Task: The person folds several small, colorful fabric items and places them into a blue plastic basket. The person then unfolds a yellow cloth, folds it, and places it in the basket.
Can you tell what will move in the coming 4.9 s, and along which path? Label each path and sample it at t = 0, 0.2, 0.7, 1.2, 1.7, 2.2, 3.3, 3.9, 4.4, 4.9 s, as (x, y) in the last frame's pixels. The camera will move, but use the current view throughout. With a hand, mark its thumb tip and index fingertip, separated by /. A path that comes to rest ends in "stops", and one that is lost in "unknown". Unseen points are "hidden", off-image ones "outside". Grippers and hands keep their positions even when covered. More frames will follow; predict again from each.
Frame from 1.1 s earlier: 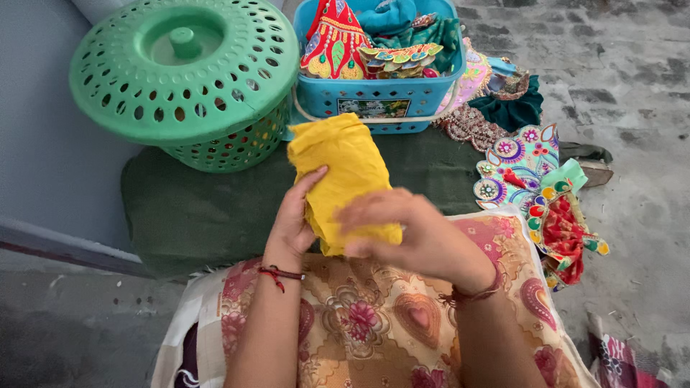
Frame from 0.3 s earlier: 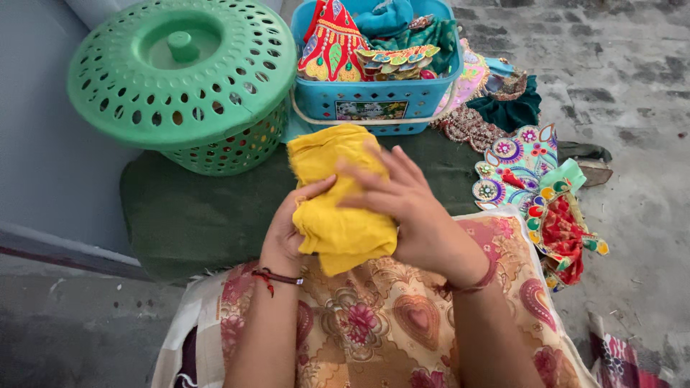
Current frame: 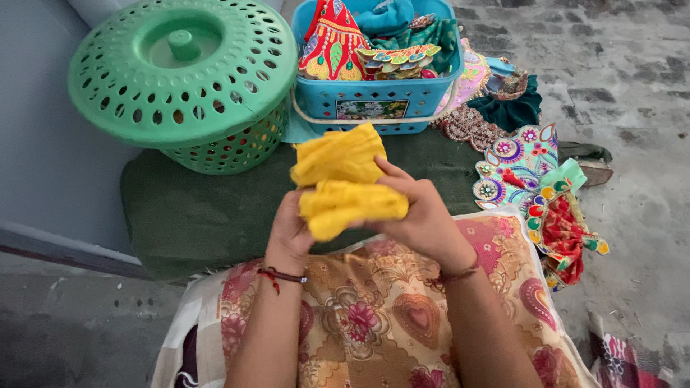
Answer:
yellow cloth: (345, 181) (359, 180) (371, 188) (361, 172) (388, 194) (372, 163) (338, 161) (401, 91) (383, 17) (373, 32)
left hand: (315, 184)/(335, 172) (319, 182)/(343, 171) (370, 185)/(367, 168) (334, 164)/(349, 166) (372, 178)/(387, 174) (321, 160)/(348, 158) (303, 171)/(315, 137) (294, 155)/(315, 145) (324, 161)/(341, 159) (326, 161)/(341, 159)
right hand: (361, 220)/(360, 190) (374, 182)/(372, 176) (378, 169)/(386, 165) (402, 161)/(405, 138) (428, 148)/(405, 132) (390, 165)/(398, 156) (351, 188)/(357, 146) (429, 89)/(455, 57) outside (366, 42)/(372, 15)

